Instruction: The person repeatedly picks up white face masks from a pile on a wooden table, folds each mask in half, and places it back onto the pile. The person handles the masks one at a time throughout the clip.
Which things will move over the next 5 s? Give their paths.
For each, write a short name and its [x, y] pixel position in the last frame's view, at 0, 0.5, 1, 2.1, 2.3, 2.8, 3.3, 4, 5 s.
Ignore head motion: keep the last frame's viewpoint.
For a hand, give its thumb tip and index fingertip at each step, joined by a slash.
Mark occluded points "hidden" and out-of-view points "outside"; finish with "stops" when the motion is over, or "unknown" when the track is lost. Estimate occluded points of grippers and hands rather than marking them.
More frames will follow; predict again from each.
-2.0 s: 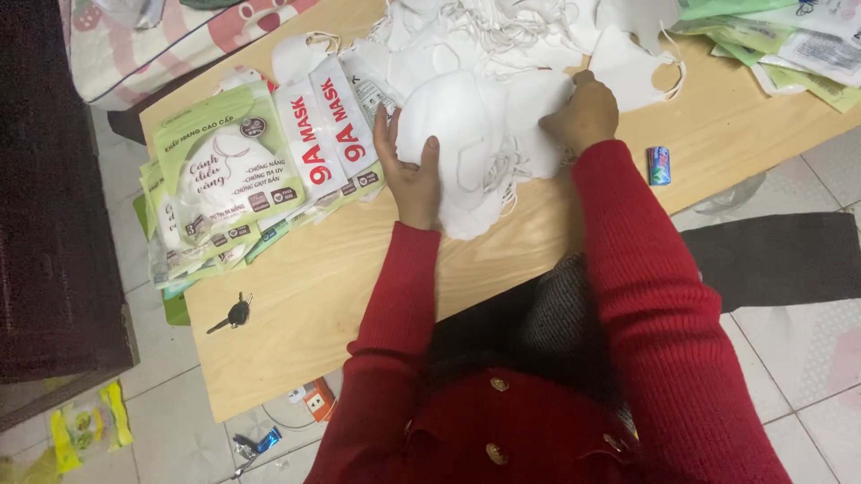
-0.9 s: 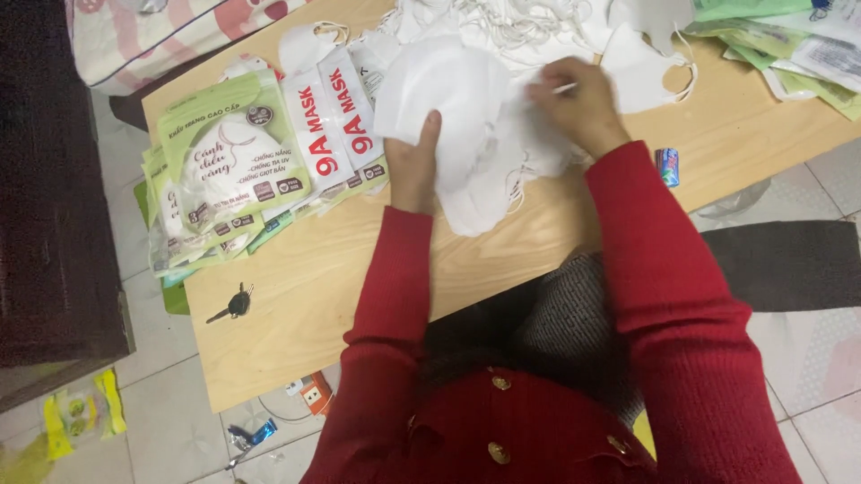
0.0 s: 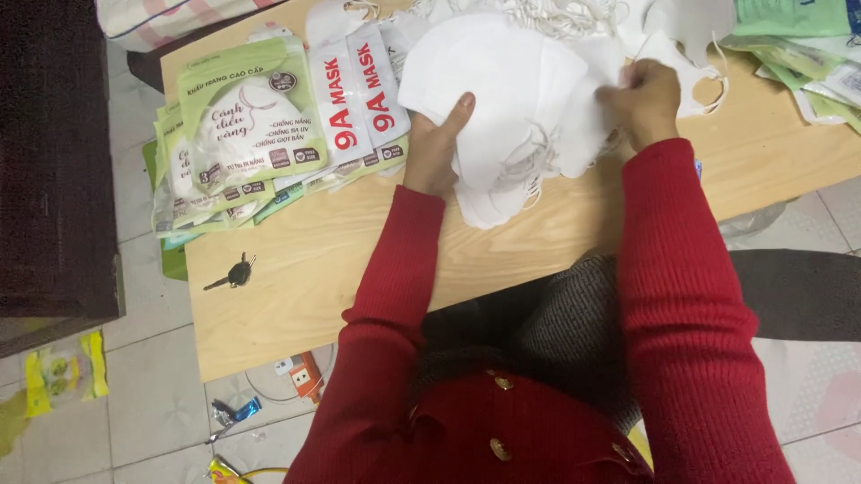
small stack of white masks: [484, 87] [487, 117] [479, 110] [462, 113] [465, 112] [464, 123] stops
white face mask: [592, 83] [577, 66] [483, 96] [462, 106] hidden hidden hidden hidden hidden
white face mask: hidden hidden hidden [560, 108] [564, 105] [498, 86] [467, 112] hidden hidden
white face mask: hidden hidden hidden hidden hidden hidden [553, 104] [522, 71] [465, 111]
left hand: [468, 96]/[457, 73] [466, 118]/[463, 98] [451, 104]/[460, 93] [458, 119]/[382, 85] [451, 123]/[447, 100] [449, 110]/[446, 94] [440, 109]/[440, 96] [449, 111]/[448, 97] [459, 126]/[444, 104]
right hand: [608, 97]/[629, 89] [602, 46]/[630, 10] [530, 75]/[525, 80] [573, 115]/[603, 93] [596, 102]/[602, 103] [538, 67]/[550, 71] [561, 116]/[595, 94] [549, 65]/[553, 52] [571, 123]/[598, 99]

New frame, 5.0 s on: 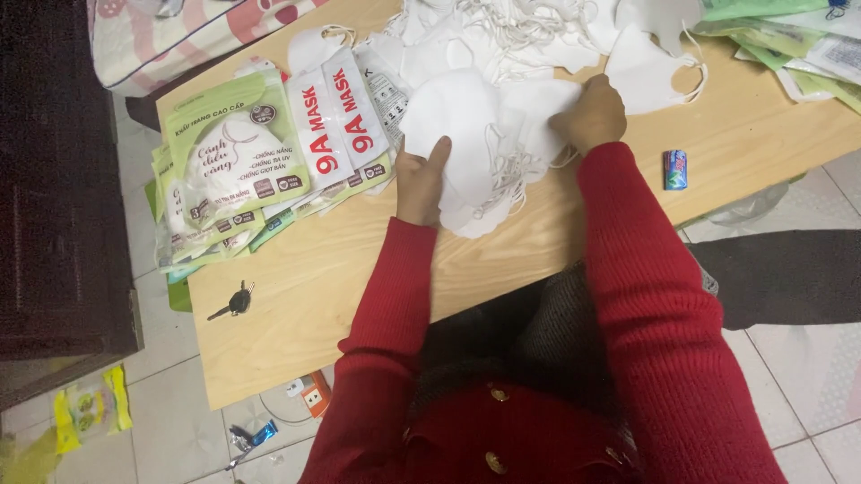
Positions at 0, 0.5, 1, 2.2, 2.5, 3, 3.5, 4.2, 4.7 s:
small stack of white masks: [451, 132] [450, 133] [458, 134] [464, 136] [412, 118] [434, 129] [461, 151] [456, 139] [464, 150]
thick stack of white masks: [478, 210] [478, 210] [478, 210] [478, 210] [479, 183] [551, 116] [568, 111] stops
white face mask: [541, 113] [533, 69] [458, 128] hidden hidden hidden hidden hidden hidden
white face mask: hidden hidden [537, 109] [470, 123] hidden hidden hidden hidden hidden
white face mask: hidden hidden hidden hidden hidden hidden [572, 102] [458, 132] [464, 144]
left hand: [445, 139]/[430, 118] [430, 127]/[425, 109] [435, 124]/[433, 117] [445, 129]/[454, 128] [384, 141]/[356, 112] [405, 127]/[404, 112] [440, 142]/[439, 127] [437, 134]/[440, 114] [439, 128]/[442, 120]
right hand: [560, 124]/[584, 98] [565, 38]/[573, 43] [543, 106]/[572, 82] [529, 76]/[531, 63] [456, 151]/[463, 109] [528, 167]/[521, 122] [589, 92]/[579, 70] [460, 189]/[462, 156] [584, 107]/[578, 102]

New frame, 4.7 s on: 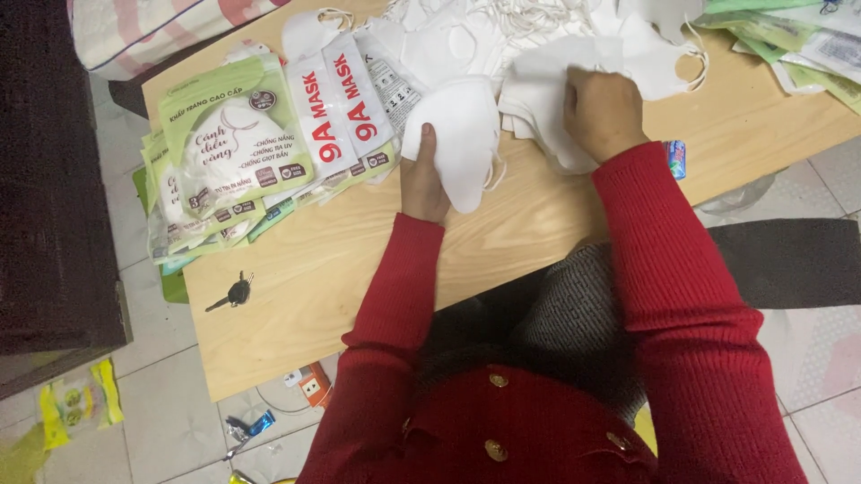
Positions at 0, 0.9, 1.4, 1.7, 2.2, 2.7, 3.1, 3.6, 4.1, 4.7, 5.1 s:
white face mask: [554, 91] [451, 133] hidden hidden hidden hidden hidden hidden hidden hidden hidden
white face mask: hidden [558, 85] [459, 120] [454, 127] [453, 141] hidden hidden hidden hidden hidden hidden
white face mask: hidden hidden hidden hidden [551, 93] [458, 131] [464, 144] hidden hidden hidden hidden
white face mask: hidden hidden hidden hidden hidden hidden [557, 84] [469, 131] [467, 141] hidden hidden
white face mask: hidden hidden hidden hidden hidden hidden hidden hidden [561, 86] [469, 130] [458, 140]
left hand: [429, 118]/[431, 110] [431, 122]/[427, 113] [423, 113]/[428, 100] [441, 131]/[430, 116] [437, 128]/[429, 117] [442, 131]/[427, 118] [442, 140]/[392, 108] [443, 130]/[449, 122] [439, 141]/[414, 105] [439, 132]/[440, 121] [428, 135]/[435, 133]
right hand: [576, 98]/[570, 93] [543, 141]/[550, 123] [471, 163]/[468, 138] [466, 174]/[459, 162] [568, 112]/[563, 103] [457, 192]/[449, 179] [564, 129]/[563, 121] [493, 169]/[486, 161] [565, 141]/[560, 120] [489, 165]/[474, 122] [496, 136]/[484, 110]

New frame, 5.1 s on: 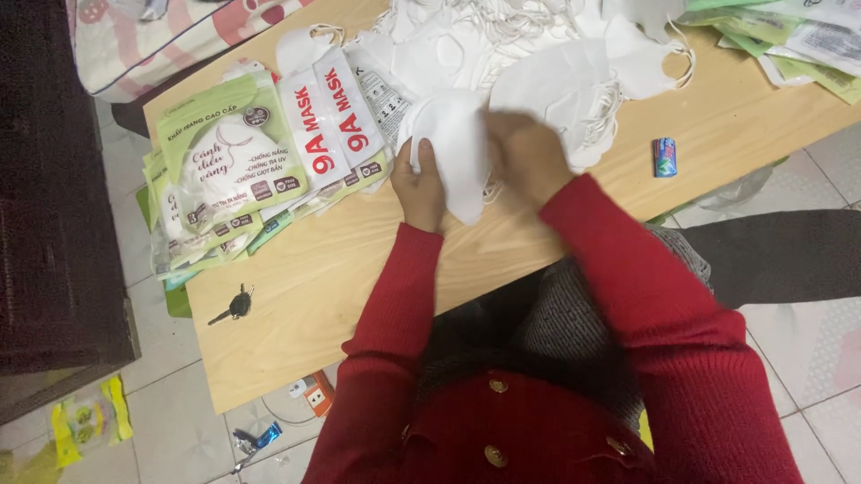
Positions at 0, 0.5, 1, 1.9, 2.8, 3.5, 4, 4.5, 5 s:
small stack of white masks: [447, 151] [453, 149] [449, 142] [459, 153] [451, 141] [456, 153] [463, 153] [462, 156] [465, 171]
white face mask: hidden [549, 64] [449, 131] hidden hidden hidden hidden hidden hidden
white face mask: hidden hidden hidden [551, 77] [452, 128] [456, 145] hidden hidden hidden
white face mask: hidden hidden hidden hidden hidden [556, 85] [471, 132] [462, 139] hidden
left hand: [422, 141]/[429, 139] [426, 145]/[429, 127] [427, 135]/[422, 125] [431, 147]/[438, 134] [421, 139]/[416, 123] [422, 141]/[427, 128] [425, 136]/[427, 125] [430, 134]/[438, 129] [419, 133]/[435, 134]
right hand: [488, 139]/[475, 114] [548, 99]/[537, 78] [455, 174]/[453, 148] [548, 116]/[545, 126] [441, 172]/[440, 161] [578, 110]/[562, 100] [507, 119]/[495, 94] [477, 120]/[489, 79] [547, 64]/[541, 62]

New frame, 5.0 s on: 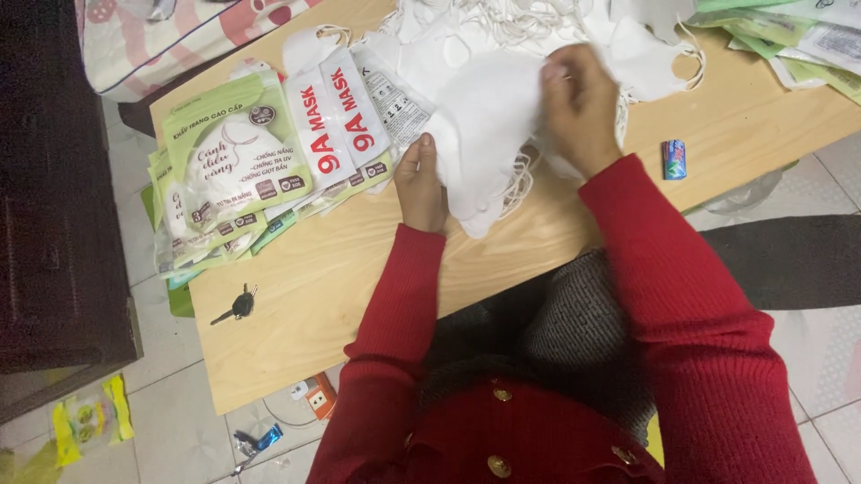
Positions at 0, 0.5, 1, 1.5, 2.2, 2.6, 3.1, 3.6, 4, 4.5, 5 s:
white face mask: [491, 114] [488, 123] [468, 148] hidden hidden hidden hidden hidden hidden hidden hidden
white face mask: hidden hidden [556, 94] [557, 75] [472, 148] hidden hidden hidden hidden hidden hidden
white face mask: hidden hidden hidden hidden hidden [561, 83] [574, 90] [550, 47] [464, 136] [467, 144] hidden
white face mask: hidden hidden hidden hidden hidden hidden hidden hidden hidden [560, 95] [535, 87]
left hand: [426, 136]/[441, 137] [431, 141]/[429, 123] [427, 141]/[420, 126] [428, 144]/[432, 128] [443, 143]/[442, 132] [435, 140]/[435, 126] [427, 137]/[431, 124] [432, 142]/[433, 122] [426, 134]/[417, 117] [434, 143]/[433, 126] [431, 132]/[432, 122]
right hand: [554, 69]/[548, 67] [543, 76]/[540, 77] [539, 126]/[554, 96] [567, 83]/[560, 75] [551, 128]/[556, 115] [574, 132]/[572, 128] [618, 93]/[651, 27] [583, 79]/[589, 67] [500, 162]/[506, 162] [567, 141]/[577, 137] [555, 108]/[545, 99]

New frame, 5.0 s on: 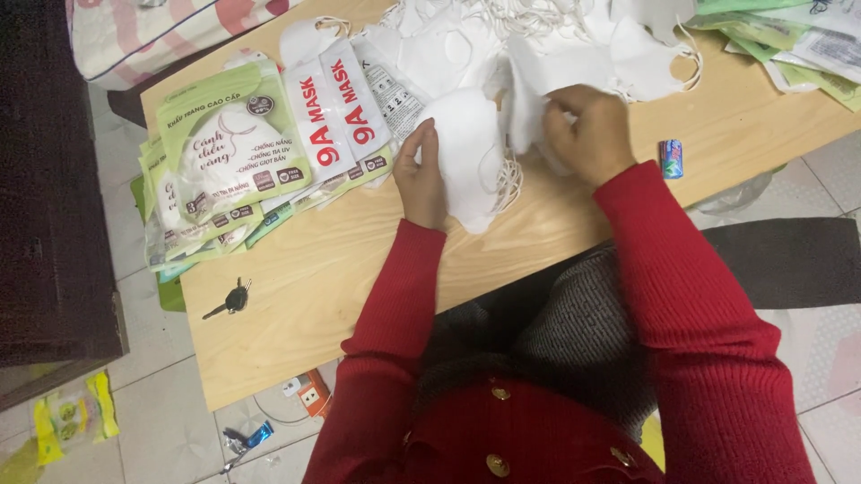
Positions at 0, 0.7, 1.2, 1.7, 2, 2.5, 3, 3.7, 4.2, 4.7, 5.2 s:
white face mask: [535, 87] [468, 145] hidden hidden hidden hidden hidden hidden hidden hidden hidden
white face mask: hidden [561, 89] [565, 93] [565, 93] [567, 94] [477, 130] [463, 146] hidden hidden hidden hidden
white face mask: hidden hidden hidden hidden hidden hidden [557, 99] [460, 132] [449, 149] hidden hidden
white face mask: hidden hidden hidden hidden hidden hidden hidden hidden [556, 104] [546, 104] [462, 132]
left hand: [430, 131]/[431, 121] [428, 139]/[427, 116] [432, 139]/[434, 122] [433, 139]/[436, 123] [432, 140]/[435, 123] [435, 128]/[432, 117] [428, 142]/[428, 125] [410, 145]/[411, 128] [399, 147]/[405, 148] [409, 149]/[405, 137] [411, 135]/[422, 119]
right hand: [555, 109]/[545, 100] [570, 141]/[572, 128] [587, 112]/[587, 118] [581, 130]/[597, 94] [605, 117]/[594, 118] [527, 130]/[518, 122] [574, 109]/[603, 76] [489, 123]/[514, 133] [566, 81]/[582, 89] [561, 69]/[553, 61] [489, 137]/[478, 127]

